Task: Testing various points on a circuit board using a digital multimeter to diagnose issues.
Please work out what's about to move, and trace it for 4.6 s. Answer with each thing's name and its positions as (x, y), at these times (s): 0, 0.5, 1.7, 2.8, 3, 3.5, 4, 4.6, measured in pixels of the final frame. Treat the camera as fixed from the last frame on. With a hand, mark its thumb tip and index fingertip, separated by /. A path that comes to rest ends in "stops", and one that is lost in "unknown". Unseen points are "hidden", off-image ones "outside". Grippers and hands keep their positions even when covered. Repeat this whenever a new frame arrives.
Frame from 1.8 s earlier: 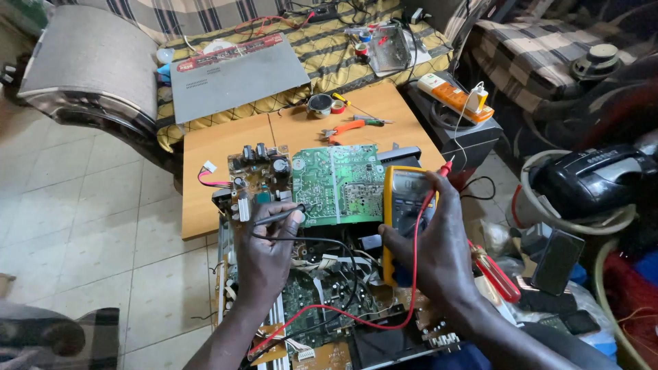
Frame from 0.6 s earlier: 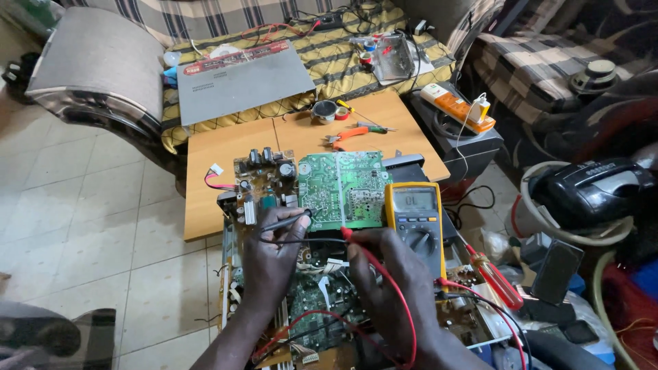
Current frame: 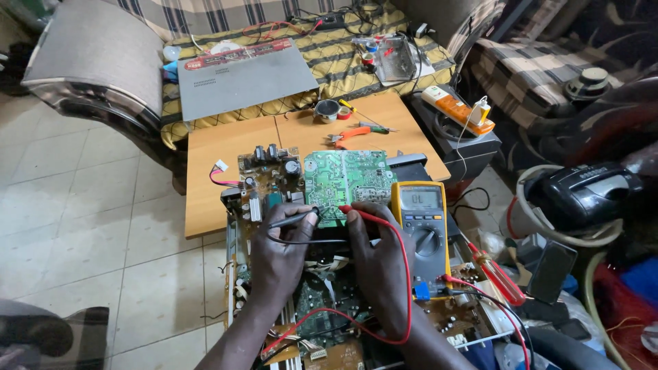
red test probe: (355, 212) (356, 215) (348, 226) (347, 226) (348, 226) (353, 222) stops
right hand: (352, 213)/(350, 209) (348, 219)/(348, 212) (341, 232)/(349, 226) (341, 232)/(347, 226) (341, 232)/(348, 227) (344, 225)/(351, 220) (341, 220)/(346, 211) (340, 222)/(344, 216)

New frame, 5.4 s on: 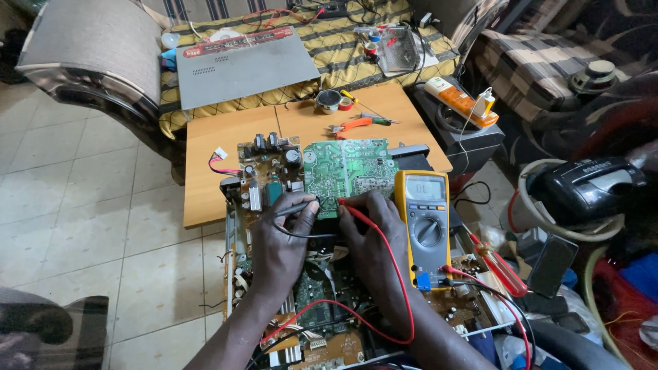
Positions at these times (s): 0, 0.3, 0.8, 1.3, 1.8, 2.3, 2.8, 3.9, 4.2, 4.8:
red test probe: (351, 210) (352, 209) (352, 209) (392, 223) (461, 240) (456, 235) (467, 246) (360, 197) stops
right hand: (341, 210)/(346, 203) (340, 210)/(346, 202) (338, 211)/(345, 201) (367, 238)/(367, 211) (424, 233)/(449, 223) (421, 237)/(444, 221) (431, 240)/(446, 229) (346, 197)/(347, 185) (355, 197)/(349, 190) (353, 199)/(345, 194)

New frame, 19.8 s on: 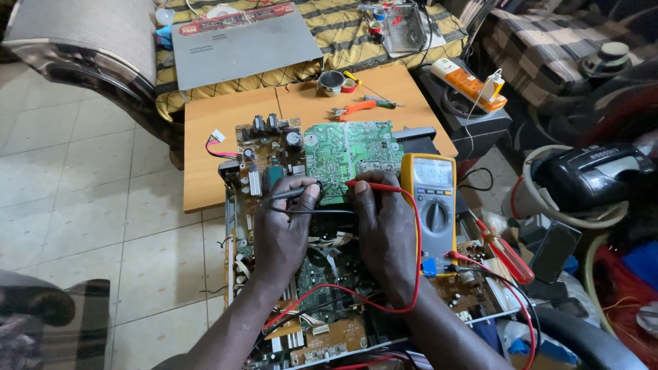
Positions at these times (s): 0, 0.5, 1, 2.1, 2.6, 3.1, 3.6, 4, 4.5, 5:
red test probe: (368, 185) (367, 185) (363, 183) (357, 183) (358, 186) (357, 186) (357, 186) (356, 188) (455, 209) (445, 206)
right hand: (362, 178)/(357, 173) (361, 181)/(358, 173) (353, 180)/(352, 171) (344, 187)/(348, 174) (343, 187)/(347, 178) (340, 189)/(340, 183) (343, 187)/(342, 180) (341, 190)/(341, 180) (422, 199)/(433, 190) (425, 207)/(438, 206)

